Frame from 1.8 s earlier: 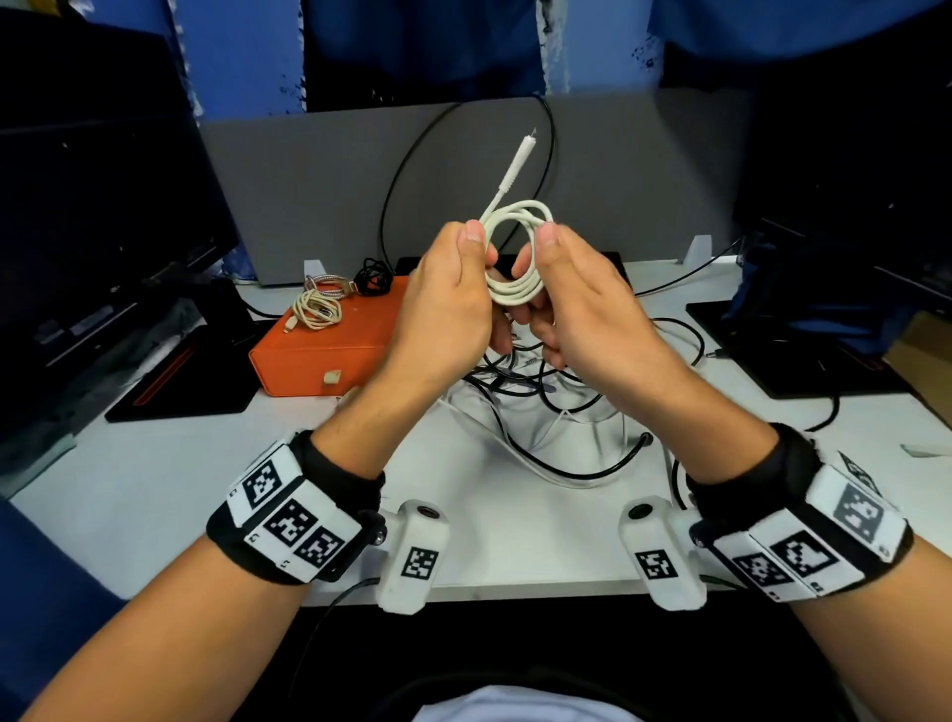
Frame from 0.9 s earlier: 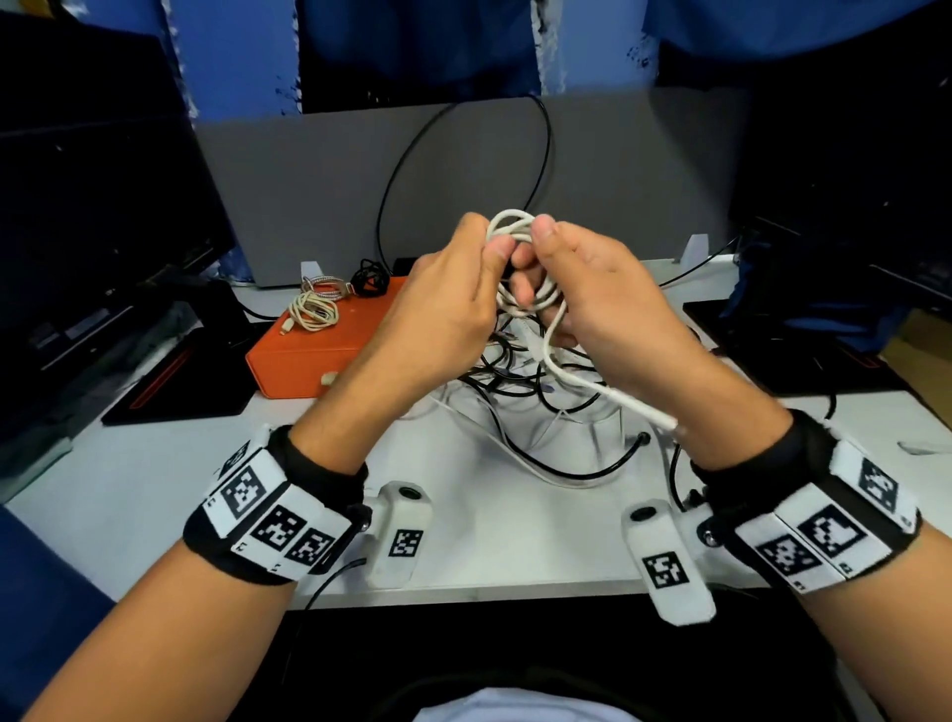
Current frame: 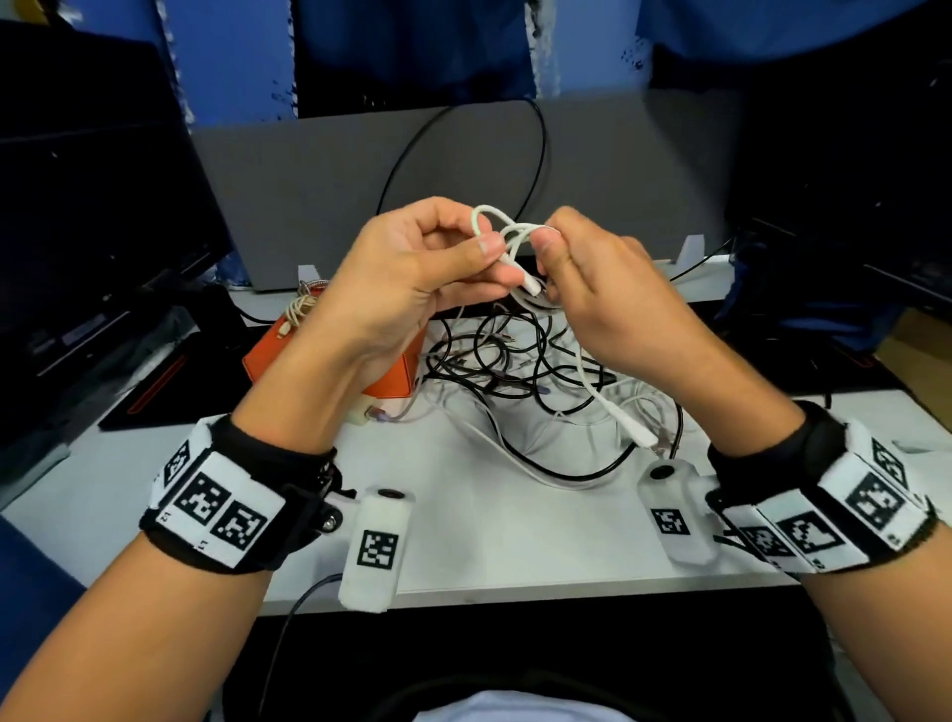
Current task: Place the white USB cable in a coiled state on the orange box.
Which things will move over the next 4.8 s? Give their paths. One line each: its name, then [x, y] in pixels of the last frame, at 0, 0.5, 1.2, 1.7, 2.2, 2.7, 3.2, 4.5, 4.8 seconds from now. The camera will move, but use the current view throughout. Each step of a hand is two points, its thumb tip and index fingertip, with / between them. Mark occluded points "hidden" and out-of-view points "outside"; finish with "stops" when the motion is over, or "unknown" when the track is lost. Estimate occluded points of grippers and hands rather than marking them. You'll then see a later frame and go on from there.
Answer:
white USB cable: [521, 256] [515, 248] [507, 274] [504, 271] [498, 263] [522, 256] [488, 217] [475, 218] [482, 223]
left hand: [496, 242]/[492, 237] [516, 224]/[487, 229] [510, 279]/[523, 260] [495, 236]/[481, 269] [480, 225]/[466, 258] [498, 224]/[495, 273] [455, 193]/[459, 244] [442, 210]/[466, 238] [463, 216]/[490, 247]
right hand: [534, 233]/[548, 270] [542, 215]/[537, 270] [525, 240]/[527, 286] [516, 264]/[500, 260] [492, 307]/[516, 338] [564, 222]/[570, 244] [561, 238]/[522, 258] [525, 251]/[485, 264] [541, 241]/[488, 261]

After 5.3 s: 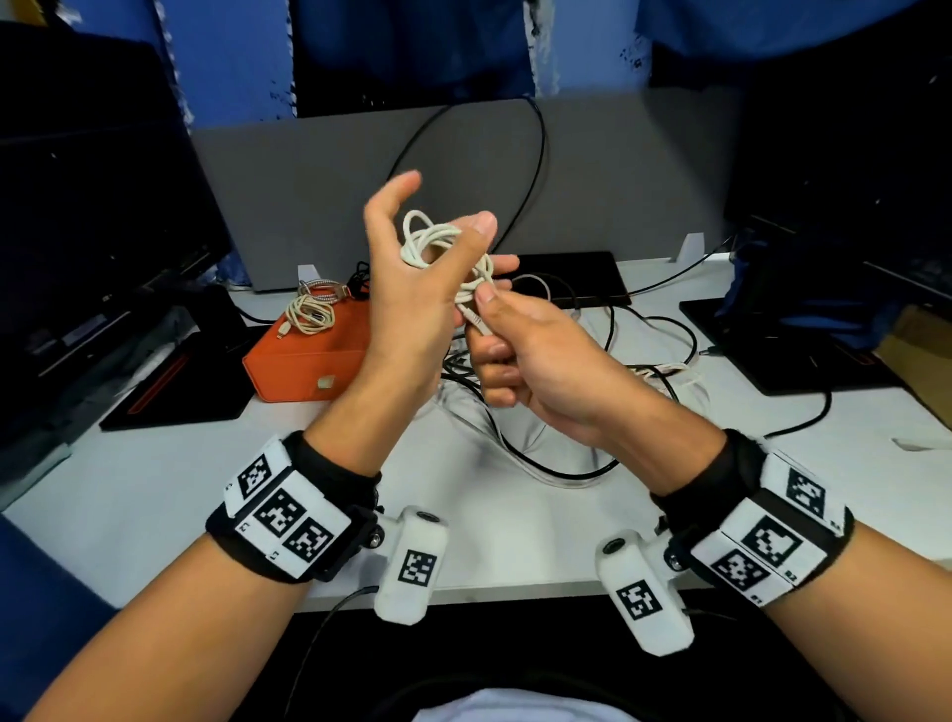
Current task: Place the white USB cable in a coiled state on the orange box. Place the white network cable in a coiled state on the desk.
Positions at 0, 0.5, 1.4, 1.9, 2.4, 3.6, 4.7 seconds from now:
white USB cable: [443, 253] [458, 268] [384, 251] [360, 290] [370, 302] hidden [356, 306]
tangle of black and white cables: [528, 409] [528, 409] [528, 409] [528, 409] [528, 409] [520, 359] [525, 357]
left hand: [486, 227]/[441, 200] [437, 191]/[469, 228] [365, 247]/[373, 251] [338, 274]/[342, 288] [351, 287]/[351, 292] [519, 332]/[508, 320] [482, 385]/[481, 375]
right hand: [481, 281]/[462, 326] [488, 286]/[459, 326] [515, 285]/[497, 281] [507, 313]/[495, 326] [511, 321]/[511, 351] [554, 362]/[551, 326] [538, 356]/[551, 353]

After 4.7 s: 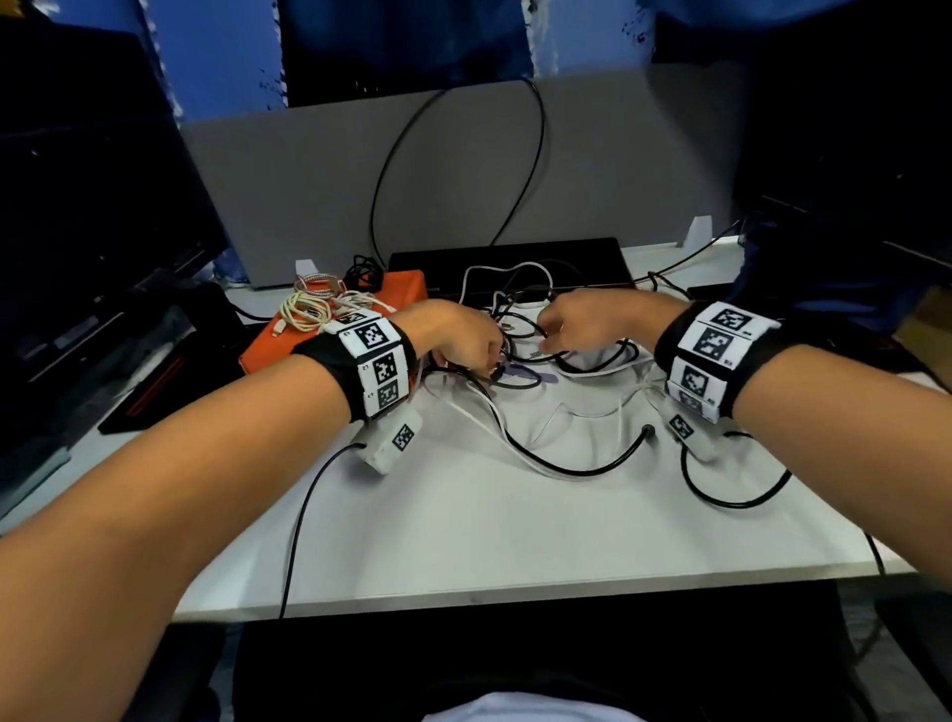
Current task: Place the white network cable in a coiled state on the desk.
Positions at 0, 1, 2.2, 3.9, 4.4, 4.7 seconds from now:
white network cable: [513, 447] [580, 376] [612, 260] [634, 178] [491, 155] [507, 42]
tangle of black and white cables: [528, 350] [527, 351] [543, 351] [556, 337] stops
left hand: [484, 379]/[484, 369] [499, 255]/[497, 268] [561, 252]/[535, 221] [519, 236]/[517, 270] [500, 165]/[498, 204] [475, 200]/[482, 233]
right hand: [541, 348]/[555, 345] [567, 372]/[585, 368] [576, 160]/[585, 176] [715, 34]/[728, 56] [545, 92]/[545, 143] [645, 41]/[630, 81]

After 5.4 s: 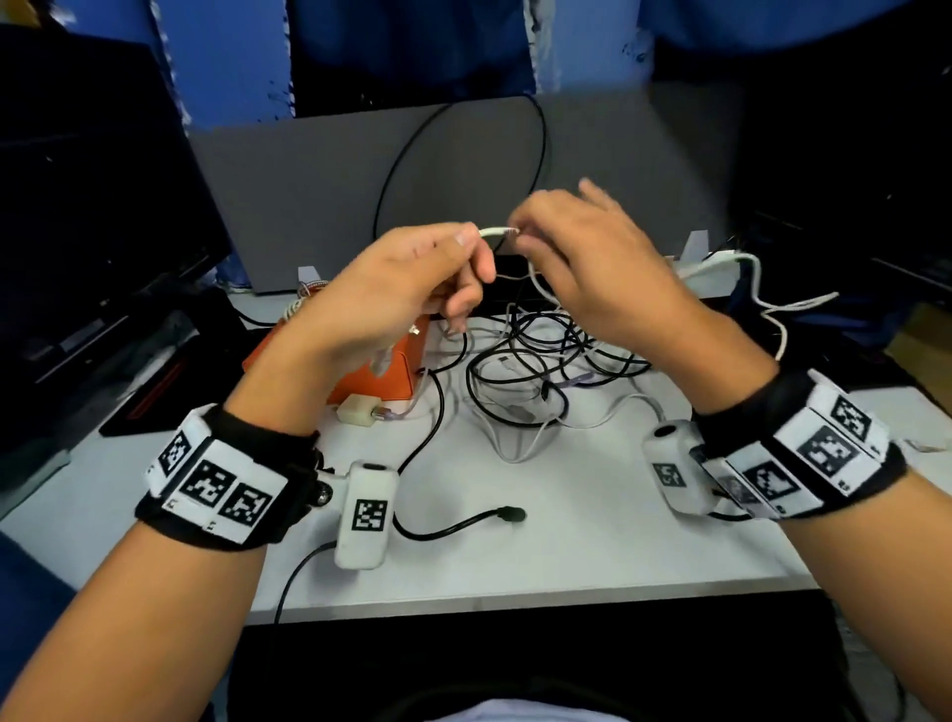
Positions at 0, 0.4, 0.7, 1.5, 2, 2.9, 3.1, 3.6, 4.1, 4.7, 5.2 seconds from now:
white network cable: [503, 232] [478, 236] [472, 305] [514, 258] [516, 245] [452, 199] [443, 245] [498, 277] [536, 269] [431, 230] [492, 272]
left hand: [468, 230]/[484, 282] [381, 179]/[442, 172] [424, 165]/[481, 178] [508, 242]/[550, 284] [480, 224]/[532, 243] [405, 154]/[477, 152] [433, 172]/[468, 179] [499, 244]/[524, 300] [526, 237]/[562, 283] [397, 168]/[455, 152] [496, 246]/[522, 299]
right hand: [522, 239]/[517, 240] [525, 291]/[508, 305] [489, 356]/[520, 371] [536, 227]/[540, 261] [546, 182]/[536, 252] [528, 282]/[492, 263] [490, 359]/[512, 381] [518, 240]/[510, 255] [549, 190]/[561, 251] [496, 334]/[460, 325] [514, 241]/[507, 234]

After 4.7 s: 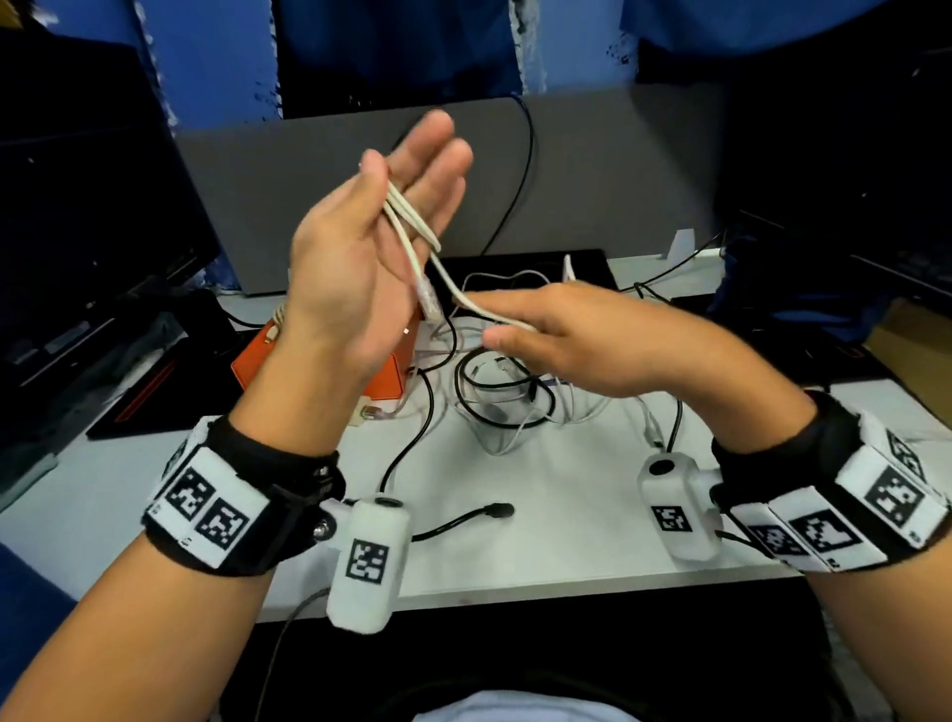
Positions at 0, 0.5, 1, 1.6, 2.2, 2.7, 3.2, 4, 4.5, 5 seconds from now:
white network cable: [416, 231] [476, 272] [514, 284] [374, 187] [475, 295] [495, 279] [373, 180] [465, 279] [391, 236] [443, 242]
left hand: [382, 170]/[439, 154] [479, 246]/[505, 297] [501, 249]/[492, 301] [324, 139]/[378, 108] [472, 258]/[535, 313] [481, 225]/[507, 286] [307, 133]/[361, 106] [460, 262]/[465, 311] [375, 190]/[386, 206] [457, 244]/[465, 277]
right hand: [481, 332]/[447, 324] [497, 242]/[491, 235] [516, 207]/[540, 271] [518, 291]/[479, 281] [506, 232]/[519, 247] [518, 211]/[523, 271] [530, 259]/[493, 255] [523, 261]/[536, 275] [598, 277]/[608, 241] [600, 143]/[539, 97]

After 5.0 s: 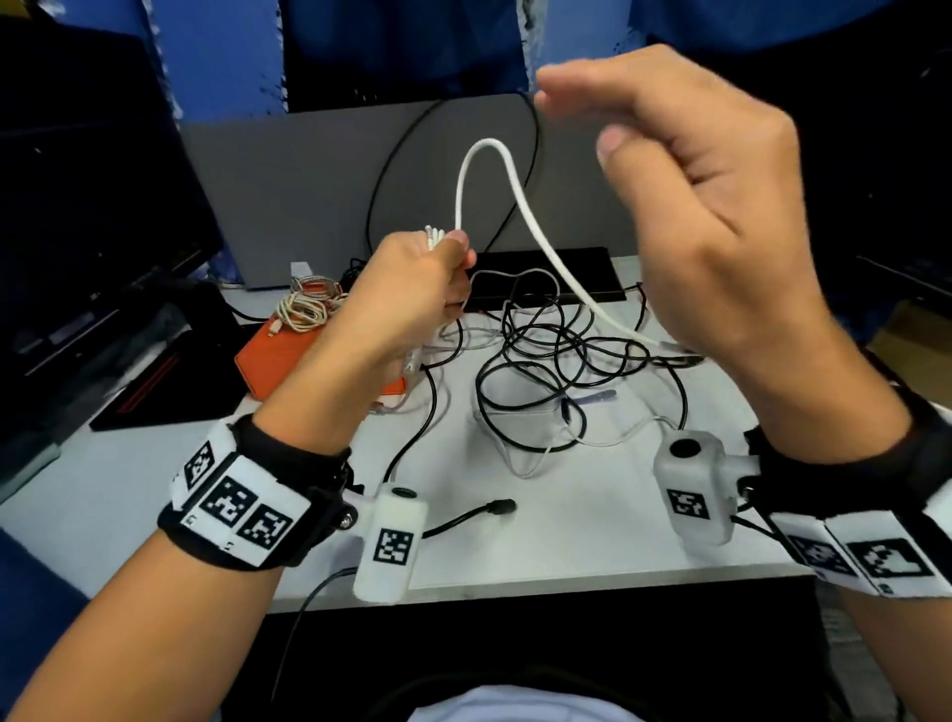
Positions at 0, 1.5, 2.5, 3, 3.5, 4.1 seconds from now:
white network cable: [451, 235] [527, 237] [497, 272] [526, 297] [527, 253] [528, 252]
left hand: [464, 238]/[472, 271] [481, 172]/[529, 210] [477, 217]/[494, 278] [494, 233]/[523, 279] [486, 211]/[509, 247] [478, 249]/[505, 270]
right hand: [613, 136]/[552, 89] [552, 176]/[521, 225] [523, 191]/[510, 237] [515, 218]/[527, 284] [535, 175]/[525, 222] [544, 195]/[555, 248]

